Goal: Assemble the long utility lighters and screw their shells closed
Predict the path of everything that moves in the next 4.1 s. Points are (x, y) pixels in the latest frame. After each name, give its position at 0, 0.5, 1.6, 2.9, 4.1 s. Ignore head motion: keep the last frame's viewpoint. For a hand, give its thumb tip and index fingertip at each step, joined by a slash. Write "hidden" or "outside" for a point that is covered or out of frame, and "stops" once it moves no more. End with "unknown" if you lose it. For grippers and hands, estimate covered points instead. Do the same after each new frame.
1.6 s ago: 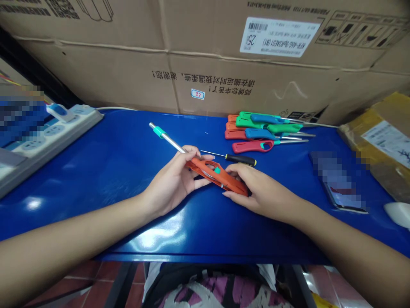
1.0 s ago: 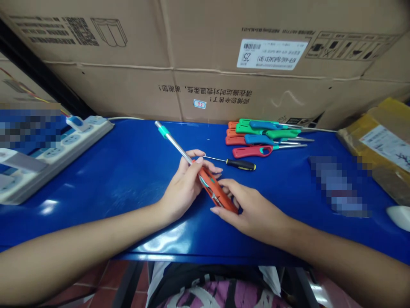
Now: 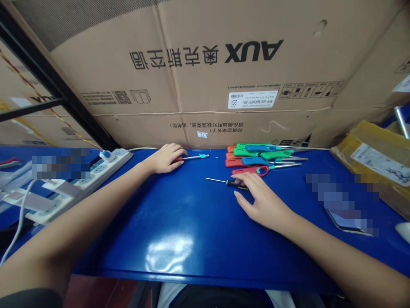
orange utility lighter: (179, 158) (169, 158) (170, 151) stops
red utility lighter: (255, 170) (255, 170) (244, 174) (223, 218) (199, 213)
left hand: (183, 162)/(186, 158) (165, 161)/(168, 154) (229, 193)/(240, 184) (228, 227)/(219, 224) (210, 220)/(203, 230)
right hand: (237, 193)/(232, 180) (243, 188)/(239, 184) (259, 177)/(256, 172) (231, 223)/(240, 223) (240, 223)/(247, 227)

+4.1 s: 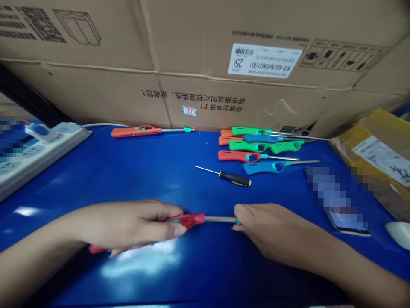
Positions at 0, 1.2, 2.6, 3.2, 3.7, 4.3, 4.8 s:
red utility lighter: (179, 223) (209, 201) (220, 214) (208, 215) (205, 213) (207, 213) (210, 211)
black and yellow screwdriver: (229, 177) (229, 182) (214, 191) (189, 202) (184, 206) (194, 192) (202, 176)
left hand: (195, 238)/(185, 245) (177, 211)/(184, 196) (200, 223)/(204, 208) (198, 222)/(202, 209) (197, 223)/(199, 211) (199, 220)/(200, 208) (202, 221)/(202, 207)
right hand: (233, 228)/(242, 233) (246, 185)/(244, 183) (217, 188)/(215, 178) (180, 215)/(171, 186) (174, 199)/(174, 190) (172, 194)/(181, 172) (194, 183)/(192, 169)

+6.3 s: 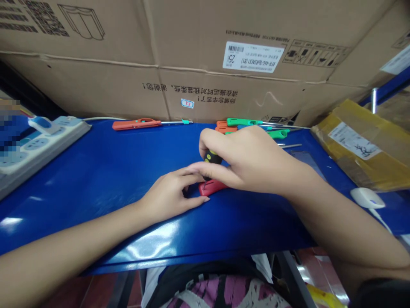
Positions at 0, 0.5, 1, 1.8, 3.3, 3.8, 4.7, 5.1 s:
black and yellow screwdriver: (212, 159) (213, 159) (214, 157) (211, 153) (209, 164) (208, 174) (213, 158) (211, 160)
right hand: (201, 159)/(206, 155) (207, 158)/(204, 152) (205, 160)/(205, 152) (205, 158)/(201, 148) (206, 156)/(196, 140) (203, 152)/(201, 144) (207, 154)/(200, 143) (208, 154)/(196, 135)

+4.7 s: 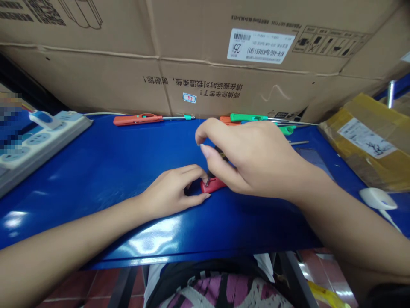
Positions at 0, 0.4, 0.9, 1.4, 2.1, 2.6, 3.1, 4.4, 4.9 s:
red utility lighter: (216, 184) (215, 185) (215, 186) (213, 186) (210, 188) (216, 184) (216, 184) (228, 181) (229, 181)
black and yellow screwdriver: (216, 154) (214, 157) (217, 155) (211, 158) (215, 157) (213, 157) (216, 154) (243, 156) (249, 151)
right hand: (209, 150)/(202, 139) (210, 150)/(198, 130) (201, 152)/(206, 144) (210, 156)/(197, 143) (209, 156)/(201, 141) (212, 154)/(195, 134) (205, 154)/(199, 135) (244, 138)/(250, 146) (250, 137)/(255, 145)

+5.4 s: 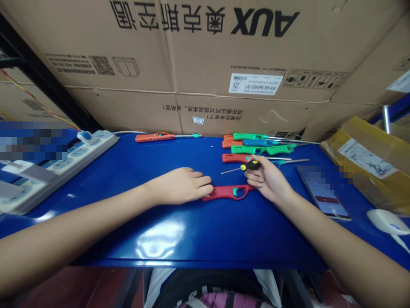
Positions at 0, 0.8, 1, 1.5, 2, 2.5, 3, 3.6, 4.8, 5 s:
red utility lighter: (230, 192) (230, 192) (229, 192) (229, 192) (229, 192) (229, 192) (230, 195) (221, 184) (218, 187) (218, 189)
black and yellow screwdriver: (249, 166) (249, 166) (248, 166) (249, 166) (247, 167) (250, 150) (235, 172) stops
tiny silver screw: hidden (211, 185) (211, 173) (211, 151) (213, 146) stops
left hand: (205, 191)/(202, 192) (210, 187)/(205, 192) (212, 172)/(204, 179) (212, 152)/(209, 151) (214, 146)/(210, 144) (217, 160)/(210, 165) (227, 204)/(230, 192) (228, 192)/(226, 183) (223, 195)/(219, 183) (225, 197)/(220, 182)
right hand: (249, 155)/(255, 163) (249, 156)/(256, 163) (249, 155)/(256, 164) (249, 155)/(255, 163) (248, 156)/(250, 162) (261, 148)/(257, 153) (241, 176)/(237, 173) (220, 191)/(220, 183) (219, 207)/(214, 183) (219, 207)/(214, 180)

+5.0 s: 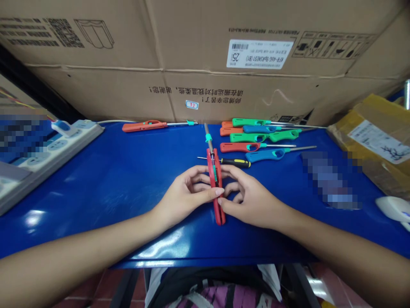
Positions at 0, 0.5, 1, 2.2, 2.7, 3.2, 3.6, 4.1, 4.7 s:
red utility lighter: (215, 181) (216, 185) (217, 188) (216, 193) (215, 192) (205, 186) (202, 183) (201, 181) (193, 180)
left hand: (224, 191)/(217, 174) (224, 192)/(215, 170) (225, 191)/(217, 170) (219, 209)/(229, 176) (217, 206)/(224, 177) (205, 198)/(212, 174) (204, 196)/(206, 179) (204, 194)/(205, 174) (196, 189)/(189, 182)
right hand: (217, 202)/(211, 172) (219, 200)/(208, 166) (216, 204)/(205, 175) (213, 193)/(212, 187) (213, 190)/(215, 181) (228, 176)/(212, 162) (222, 178)/(211, 159) (228, 175)/(216, 149) (224, 184)/(212, 158)

